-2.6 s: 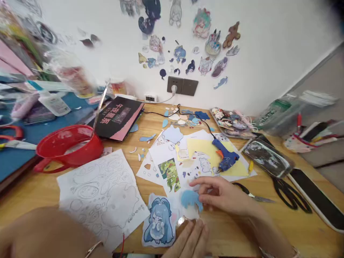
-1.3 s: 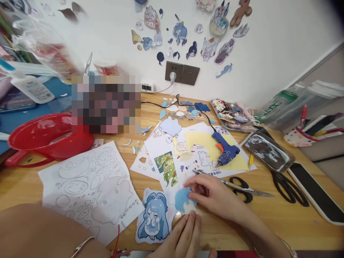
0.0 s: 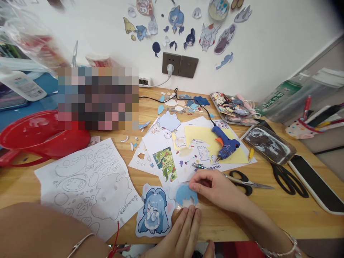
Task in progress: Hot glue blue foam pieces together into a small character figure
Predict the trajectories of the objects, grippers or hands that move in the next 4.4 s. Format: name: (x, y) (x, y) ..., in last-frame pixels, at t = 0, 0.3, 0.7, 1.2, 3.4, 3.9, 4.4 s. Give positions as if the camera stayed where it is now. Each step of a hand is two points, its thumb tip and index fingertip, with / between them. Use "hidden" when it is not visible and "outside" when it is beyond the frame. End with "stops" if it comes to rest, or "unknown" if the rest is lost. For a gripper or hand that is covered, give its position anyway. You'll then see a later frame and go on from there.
blue and white foam head: (187, 197) (185, 198) (185, 197) (185, 197) (185, 191) (184, 194) (201, 171)
left hand: (200, 250)/(215, 238) (199, 253)/(219, 242) (198, 255)/(216, 241) (195, 256)/(215, 244) unknown
right hand: (190, 186)/(190, 191) (188, 185)/(189, 190) (189, 186)/(191, 191) (189, 186)/(193, 192) (189, 199)/(188, 192) (197, 198)/(189, 194) (202, 171)/(204, 160)

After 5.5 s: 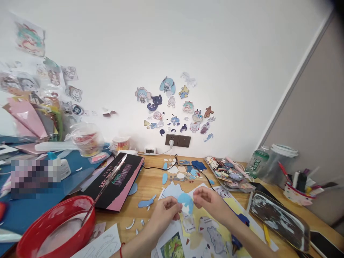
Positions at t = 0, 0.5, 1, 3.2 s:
blue and white foam head: (186, 204) (179, 198) (178, 196) (190, 220)
left hand: (184, 203)/(178, 210) (177, 197)/(173, 204) (176, 198)/(174, 203) (186, 212)/(184, 218)
right hand: (193, 194)/(194, 195) (191, 169)/(192, 167) unknown

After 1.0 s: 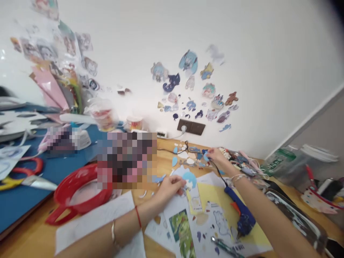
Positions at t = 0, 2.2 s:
blue and white foam head: (189, 181) (202, 205)
left hand: (188, 182)/(185, 186) (199, 197)/(195, 202)

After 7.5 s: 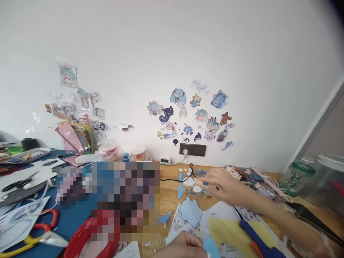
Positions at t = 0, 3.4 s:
black and pink booklet: (132, 197) (137, 185)
left hand: (207, 256)/outside (154, 187)/(153, 179)
right hand: (208, 185)/(199, 178) (146, 187)/(147, 186)

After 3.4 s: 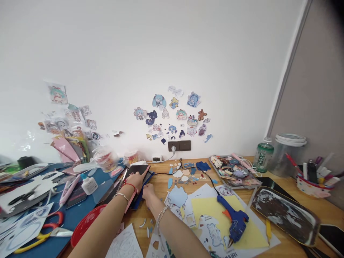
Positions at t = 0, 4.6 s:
black and pink booklet: (132, 182) (127, 193)
left hand: (146, 181)/(145, 175) (111, 192)/(116, 195)
right hand: (139, 181)/(140, 181) (212, 206)/(209, 208)

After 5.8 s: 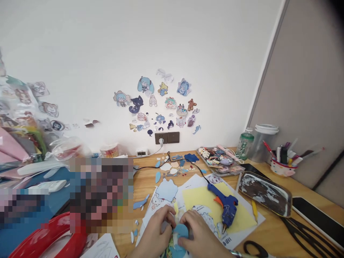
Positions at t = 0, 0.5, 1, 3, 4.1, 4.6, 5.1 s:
blue and white foam head: (181, 234) (184, 234) (192, 216) (181, 195) (177, 159) stops
light blue foam back-hair piece: hidden hidden (184, 240) (172, 190) hidden hidden hidden
left hand: (165, 231)/(176, 218) (169, 248)/(179, 210) (182, 257)/(188, 226) (173, 194)/(164, 181) (173, 162)/(173, 156) stops
right hand: (185, 241)/(181, 230) (188, 244)/(182, 224) (191, 213)/(191, 202) unknown

